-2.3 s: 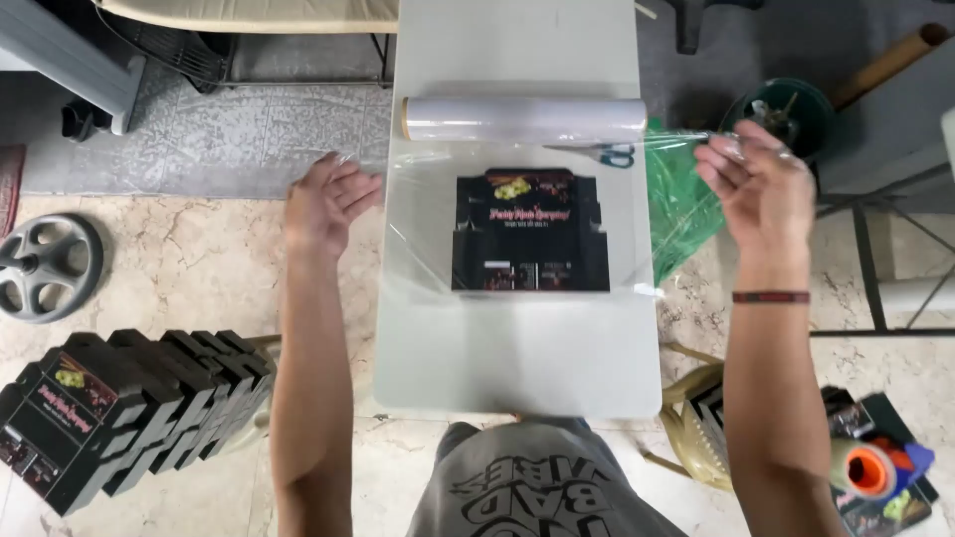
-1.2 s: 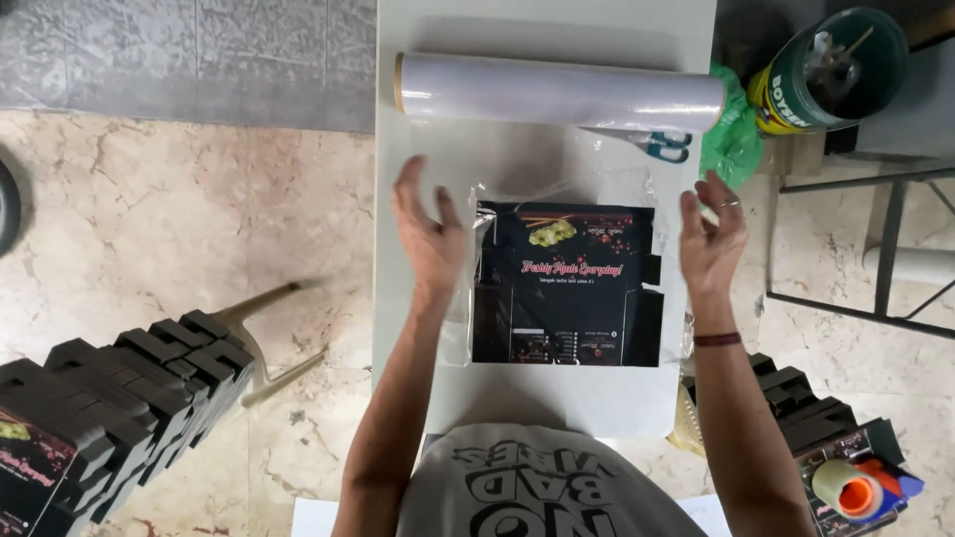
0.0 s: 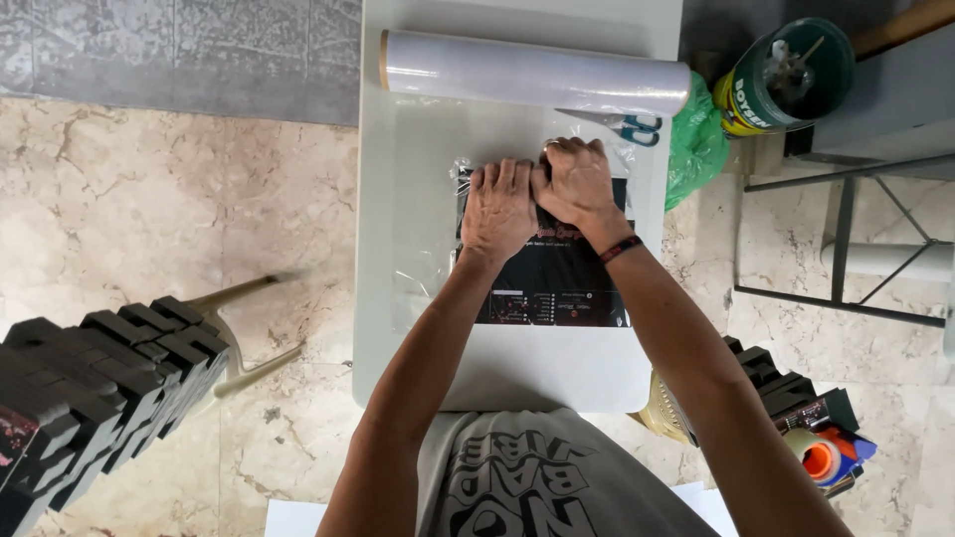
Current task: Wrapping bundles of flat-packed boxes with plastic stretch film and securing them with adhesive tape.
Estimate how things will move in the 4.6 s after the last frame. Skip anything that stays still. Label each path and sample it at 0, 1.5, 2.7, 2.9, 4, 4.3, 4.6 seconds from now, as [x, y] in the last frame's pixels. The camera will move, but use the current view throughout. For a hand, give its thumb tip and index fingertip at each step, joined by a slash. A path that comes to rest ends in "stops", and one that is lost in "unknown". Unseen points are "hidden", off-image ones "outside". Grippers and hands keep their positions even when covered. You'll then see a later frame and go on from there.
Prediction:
left hand: [527, 198]/[527, 167] [403, 335]/[390, 266] [395, 261]/[394, 227] [409, 275]/[420, 246] [426, 239]/[431, 219] [436, 208]/[454, 195] [501, 225]/[489, 183]
right hand: [542, 168]/[547, 167] [400, 279]/[424, 271] [457, 306]/[475, 302] [438, 293]/[463, 287] [392, 151]/[385, 146] [583, 204]/[577, 179] [723, 308]/[731, 280]

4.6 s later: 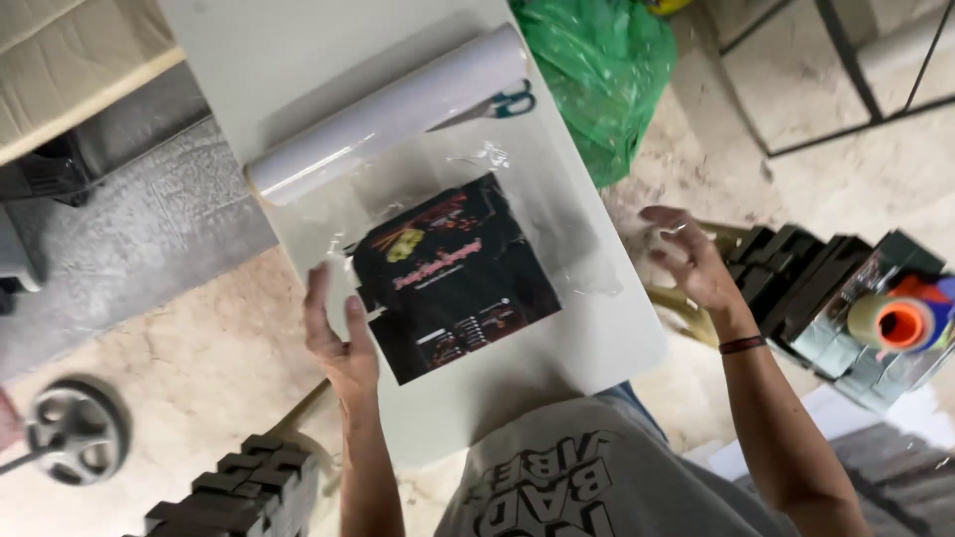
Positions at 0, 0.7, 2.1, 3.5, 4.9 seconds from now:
left hand: [361, 295]/[328, 266] [529, 233]/[518, 236] [550, 261]/[532, 258] [370, 309]/[363, 293] [331, 216]/[293, 185]
right hand: [645, 249]/[644, 214] [619, 262]/[614, 257] [586, 234]/[599, 227] [531, 209]/[517, 207] [432, 109]/[428, 63]

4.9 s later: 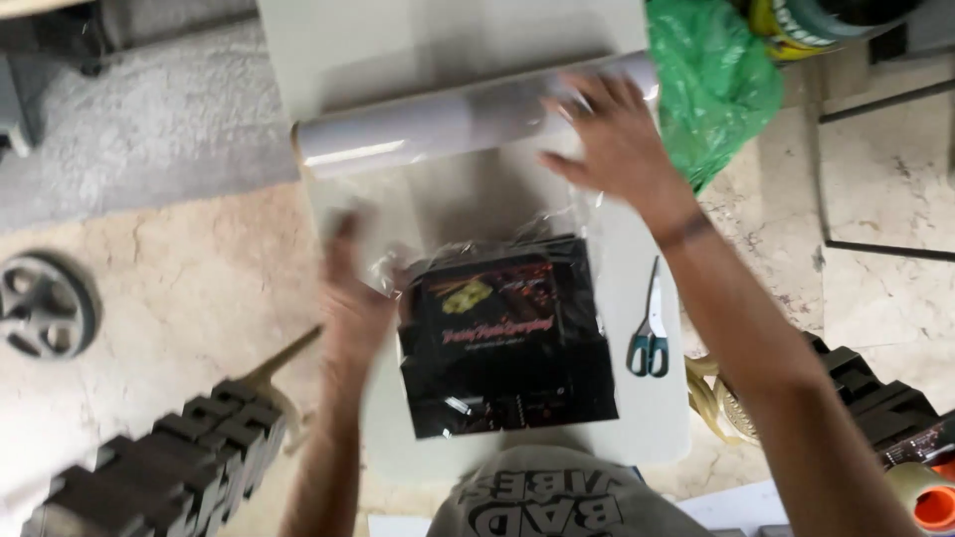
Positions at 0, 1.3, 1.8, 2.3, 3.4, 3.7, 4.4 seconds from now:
roll of clear stretch film: [475, 116] [489, 129] [499, 167] [511, 194] [515, 364] [520, 379] [513, 376]
left hand: [390, 249]/[358, 208] [541, 283]/[515, 266] [539, 355]/[516, 322] [529, 418]/[531, 362] [520, 509]/[492, 482] outside [477, 466]/[488, 422]
right hand: [538, 155]/[550, 99] [468, 223]/[437, 126] [480, 273]/[460, 179] [489, 297]/[458, 240] [529, 515]/[537, 488] [562, 503]/[531, 523] [712, 447]/[705, 454]

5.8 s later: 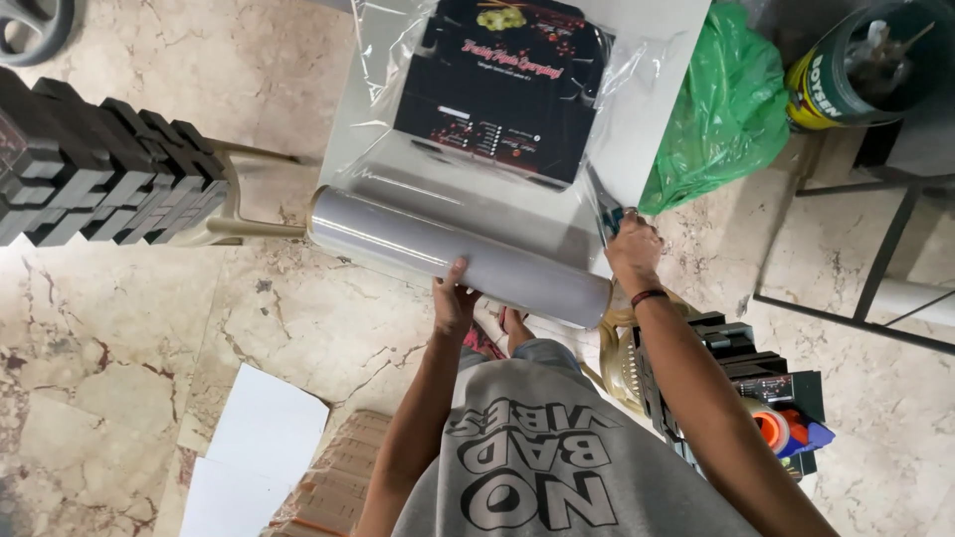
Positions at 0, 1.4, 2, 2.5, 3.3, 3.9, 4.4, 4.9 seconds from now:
roll of clear stretch film: [460, 258] [436, 267] [428, 274] [434, 288] [378, 385] [440, 395] [560, 437] [585, 390]
teal-handled scissors: [604, 209] [605, 309] [569, 310] [461, 264] [454, 285] [513, 260] stops
left hand: [464, 258]/[449, 250] [443, 293]/[447, 267] [416, 286]/[437, 268] [419, 298]/[440, 278] [325, 376]/[368, 367] [402, 392]/[432, 368] [524, 391]/[546, 398] [460, 395]/[458, 392]
right hand: [611, 236]/[624, 224] [637, 346]/[625, 298] [592, 342]/[580, 299] [472, 279]/[467, 259] [469, 319]/[475, 280] [535, 361]/[545, 318] [612, 502]/[599, 488] [595, 425]/[585, 419]

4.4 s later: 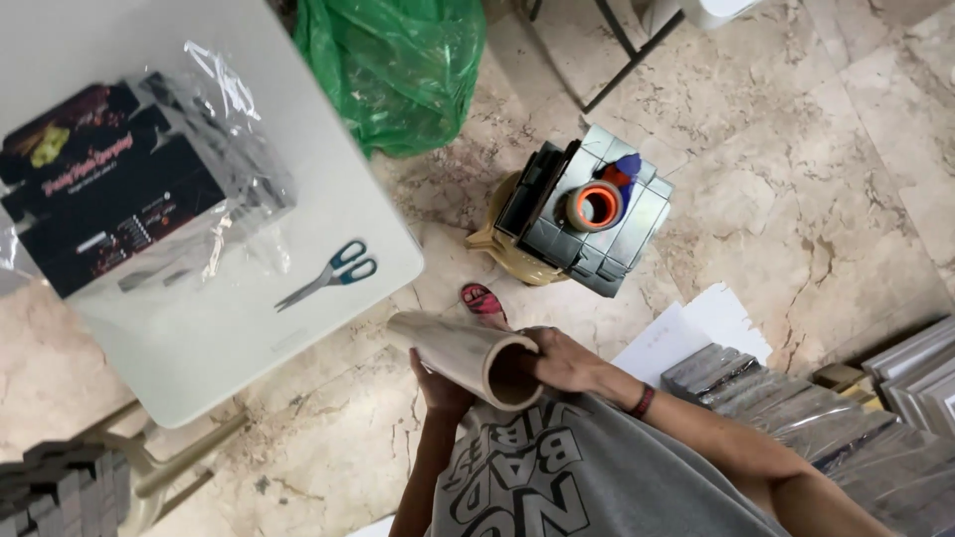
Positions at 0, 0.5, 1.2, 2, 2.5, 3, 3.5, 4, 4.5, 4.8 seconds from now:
roll of clear stretch film: [467, 355] [476, 302] [472, 271] hidden hidden hidden [469, 285] stops
left hand: [404, 353]/[448, 338] [402, 403]/[407, 401] [365, 481]/[371, 486] [82, 336]/[105, 330] [109, 309]/[129, 315] [133, 337]/[133, 342] [77, 346]/[156, 324] [96, 322]/[107, 320] [130, 346]/[140, 331] [159, 370]/[170, 365]
right hand: [518, 360]/[515, 359] [503, 317]/[500, 320] [498, 296]/[499, 292] [282, 205]/[297, 206] [281, 199]/[275, 210] [324, 179]/[331, 186] [320, 166]/[316, 193] [312, 204]/[314, 217] [336, 210]/[348, 234] [327, 251]/[332, 252]

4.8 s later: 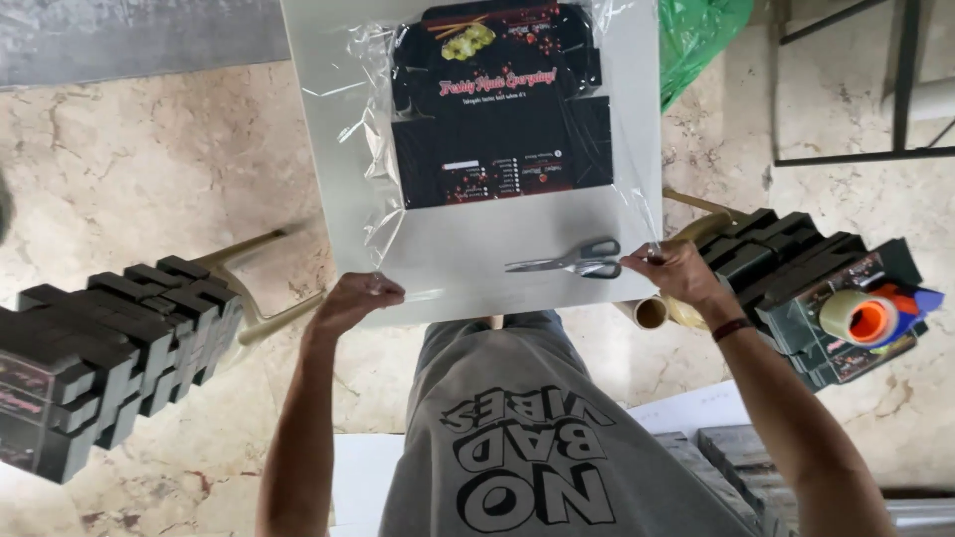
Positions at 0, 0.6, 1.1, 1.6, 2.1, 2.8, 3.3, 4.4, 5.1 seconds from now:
bundle of black flat-packed boxes: [501, 107] [501, 107] [501, 107] [515, 126] [525, 111] [516, 115] [508, 112] [523, 97] [523, 97]
left hand: [405, 296]/[405, 289] [389, 176]/[392, 186] [375, 251]/[384, 268] [403, 178]/[401, 175] outside/[506, 1] outside/[525, 30] outside/[524, 41] [367, 168]/[376, 163] [361, 111]/[375, 111]
right hand: [625, 265]/[629, 268] [629, 158]/[643, 161] [610, 232]/[595, 241] [565, 206]/[558, 203] [584, 198]/[529, 171] [592, 221]/[531, 194] [558, 149]/[527, 122] [271, 174]/[290, 157] [335, 19]/[347, 38]

